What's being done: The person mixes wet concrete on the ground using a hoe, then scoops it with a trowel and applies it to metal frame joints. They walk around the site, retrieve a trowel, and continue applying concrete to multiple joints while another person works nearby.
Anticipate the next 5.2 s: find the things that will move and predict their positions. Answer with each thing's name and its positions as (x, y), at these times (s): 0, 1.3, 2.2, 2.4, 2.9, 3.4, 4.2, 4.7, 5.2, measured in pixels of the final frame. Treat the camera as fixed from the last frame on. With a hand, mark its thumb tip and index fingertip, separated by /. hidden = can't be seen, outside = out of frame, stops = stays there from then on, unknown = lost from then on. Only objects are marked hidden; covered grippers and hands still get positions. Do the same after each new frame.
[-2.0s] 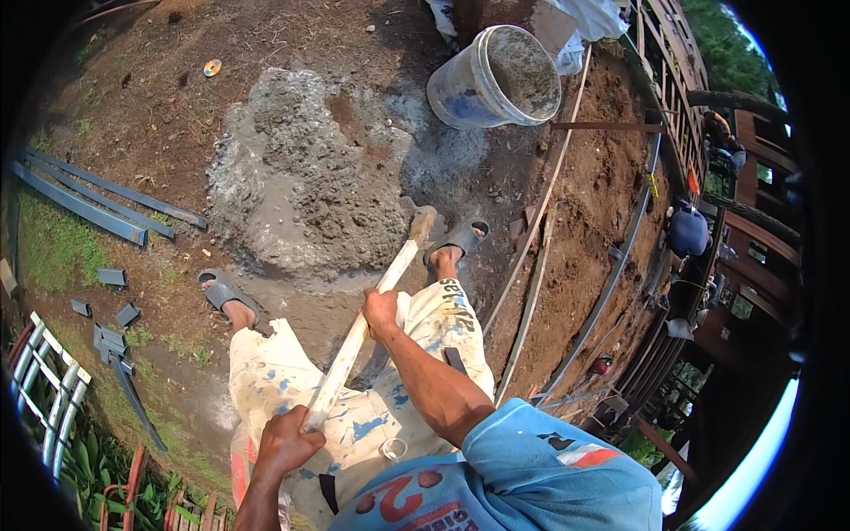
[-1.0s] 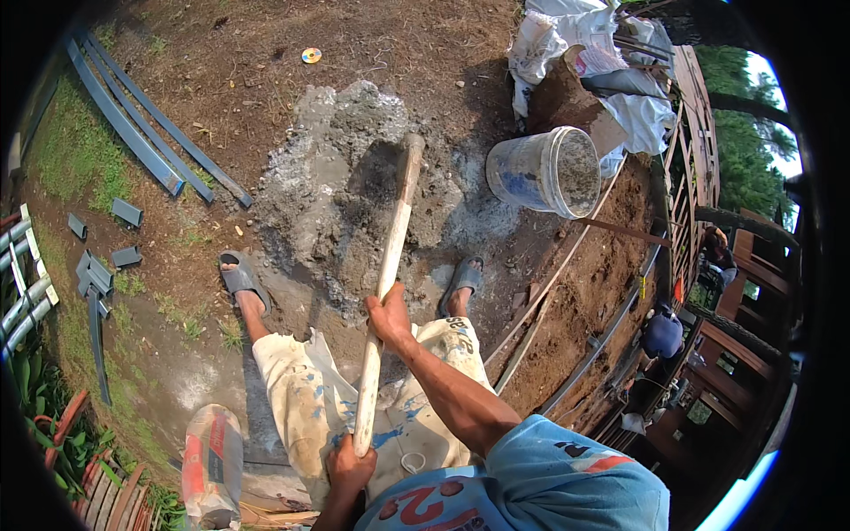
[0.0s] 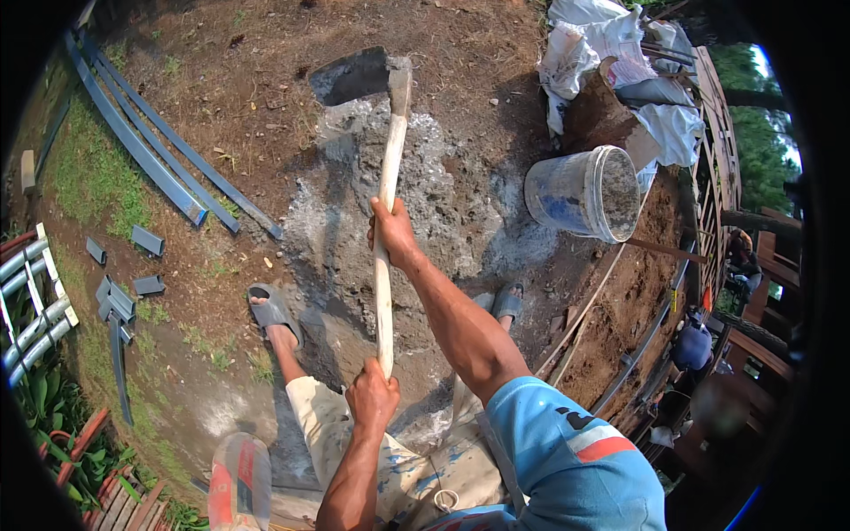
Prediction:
wooden-handled hoe: (388, 192) (440, 310) (475, 322) (507, 284) (428, 383) (455, 361) (435, 256) (414, 333) (330, 292)
left hand: (389, 379)/(375, 370) (430, 486)/(412, 472) (419, 505)/(408, 490) (455, 449)/(445, 439) outside/(342, 517) (300, 465)/(295, 459) (416, 464)/(402, 461) (420, 516)/(405, 514) (434, 448)/(427, 454)
right hand: (372, 200)/(378, 208) (422, 331)/(426, 338) (444, 348)/(459, 347) (484, 290)/(499, 291) (406, 382)/(410, 385) (410, 375)/(415, 374) (413, 274)/(427, 274) (395, 355)/(411, 351) (331, 294)/(346, 281)

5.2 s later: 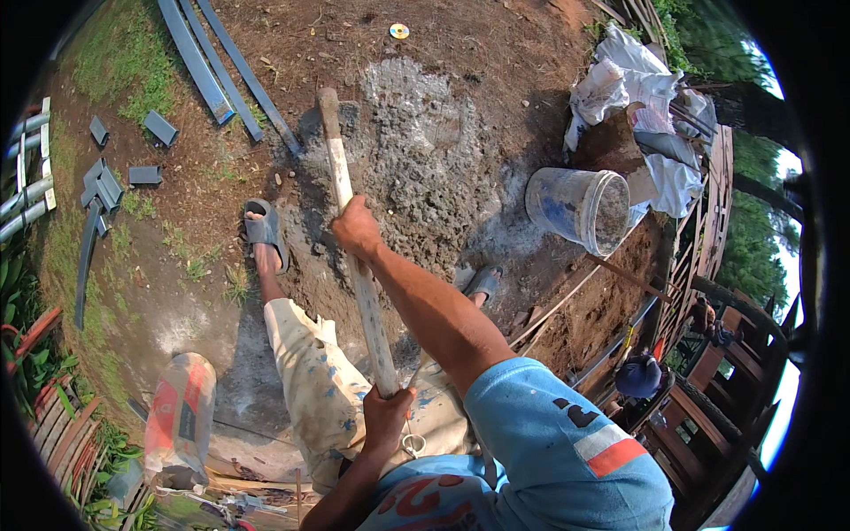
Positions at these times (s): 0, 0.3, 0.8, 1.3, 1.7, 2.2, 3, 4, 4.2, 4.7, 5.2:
wooden-handled hoe: (348, 212) (396, 294) (491, 233) (396, 319) (391, 335) (389, 269) (523, 240) (516, 227) (510, 229) (539, 254) (559, 287)
white plastic bucket: (579, 210) (579, 210) (579, 210) (579, 210) (579, 210) (579, 210) (579, 210) (578, 208) (564, 210) (569, 202) (536, 200)
left hand: (414, 386)/(404, 392) (398, 468)/(381, 462) (393, 383)/(379, 376) (305, 480)/(295, 467) (229, 426)/(225, 416) (299, 445)/(282, 434) (508, 301)/(502, 286) (501, 310)/(490, 306) (507, 325)/(498, 325) (539, 328)/(525, 328) (557, 298)/(539, 294)
right hand: (342, 219)/(357, 212) (373, 299)/(382, 300) (470, 227)/(477, 234) (362, 324)/(364, 329) (339, 350)/(338, 353) (391, 292)/(382, 298) (543, 340)/(537, 346) (598, 239)/(599, 236) (589, 225)/(592, 220) (601, 218)/(596, 215) (561, 216)/(569, 203)

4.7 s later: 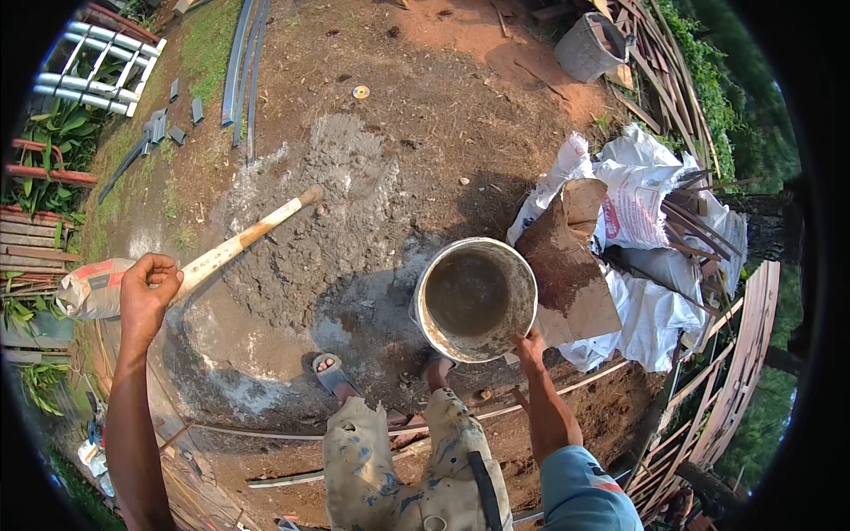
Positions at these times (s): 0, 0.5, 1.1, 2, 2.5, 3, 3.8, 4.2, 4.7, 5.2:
wooden-handled hoe: (239, 242) (200, 249) (184, 242) (243, 285) (298, 286) (259, 240) (239, 243) (306, 283) (239, 293) (290, 306)
white plastic bucket: (474, 300) (405, 270) (353, 277) (444, 293) (434, 289) stops
left hand: (178, 274)/(172, 266) (185, 249)/(180, 238) (175, 237)/(173, 226) (213, 384)/(205, 379) (304, 436)/(295, 428) (299, 345)/(291, 337) (288, 331)/(281, 329) (381, 429)/(372, 419) (300, 387)/(298, 383) (377, 449)/(375, 443)
right hand: (514, 334)/(514, 331) (419, 294)/(450, 289) (331, 293)/(365, 287) (494, 293)/(509, 286) (290, 297)/(298, 305) (254, 233)/(264, 239) (234, 234)/(246, 238) (302, 306)/(320, 305) (246, 293)/(258, 274) (298, 327)/(313, 312)

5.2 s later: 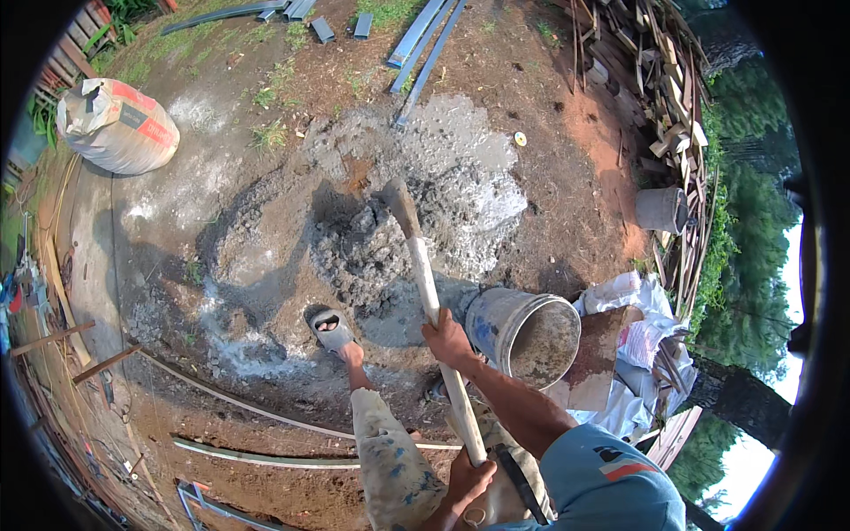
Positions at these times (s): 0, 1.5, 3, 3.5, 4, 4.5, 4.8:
wooden-handled hoe: (430, 303) (441, 276) (399, 250) (389, 304) (365, 223) (376, 302) (353, 231)
left hand: (493, 461)/(485, 456) (407, 435)/(404, 429) (215, 234)/(206, 240) (281, 260)/(283, 259) (224, 91)/(228, 94) (252, 226)/(258, 218) (262, 129)/(280, 116)
right hand: (425, 326)/(439, 317) (424, 292)/(439, 294) (375, 236)/(376, 250) (378, 300)/(375, 317) (346, 198)/(339, 214) (377, 298)/(373, 309) (345, 233)/(340, 236)

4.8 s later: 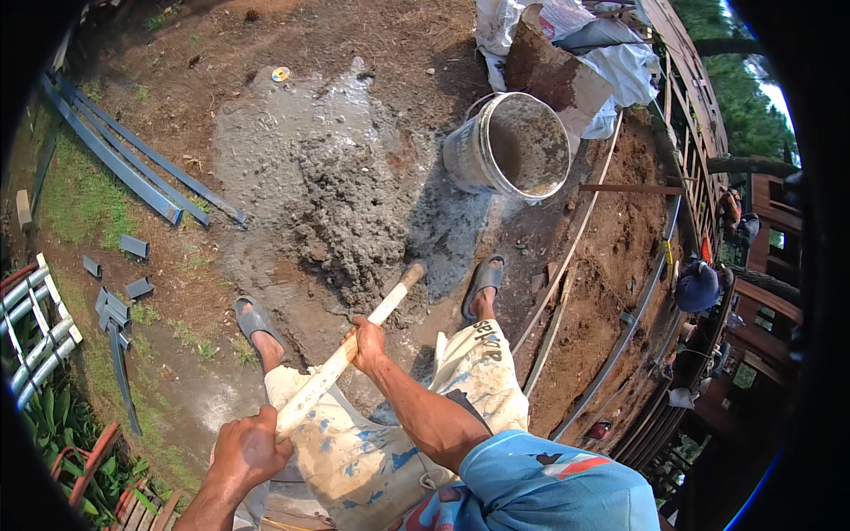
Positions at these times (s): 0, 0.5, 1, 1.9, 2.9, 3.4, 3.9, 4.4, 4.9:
wooden-handled hoe: (361, 335) (327, 336) (446, 282) (408, 206) (388, 261) (306, 162) (382, 275) (274, 190) (377, 289)
left hand: (286, 443)/(270, 426) (204, 462)/(193, 456) (403, 367)/(393, 365) (395, 383)/(386, 380) (415, 418)/(400, 411) (346, 315)/(330, 311) (429, 428)/(413, 421) (337, 330)/(323, 326) (431, 454)/(419, 447)
right hand: (355, 318)/(356, 322) (293, 345)/(294, 349) (447, 260)/(448, 266) (387, 218)/(399, 221) (377, 282)/(388, 288) (296, 174)/(304, 182) (370, 299)/(386, 303) (269, 198)/(282, 206) (367, 323)/(376, 331)

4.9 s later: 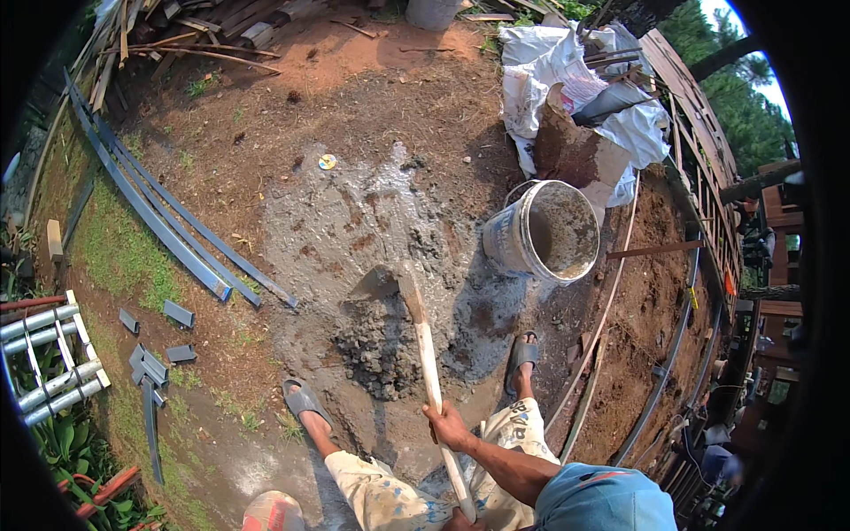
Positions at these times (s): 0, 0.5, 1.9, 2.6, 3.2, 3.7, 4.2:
wooden-handled hoe: (430, 374) (441, 251) (430, 414) (418, 416) (418, 413) (444, 326) (416, 434)
left hand: (480, 519)/(467, 514) (432, 368)/(423, 361) outside outside outside (471, 477)/(456, 472) outside
right hand: (422, 406)/(429, 412) (429, 246)/(434, 257) (409, 423)/(415, 426) (386, 431)/(390, 442) (403, 405)/(407, 410) (433, 305)/(443, 307) (395, 441)/(401, 441)

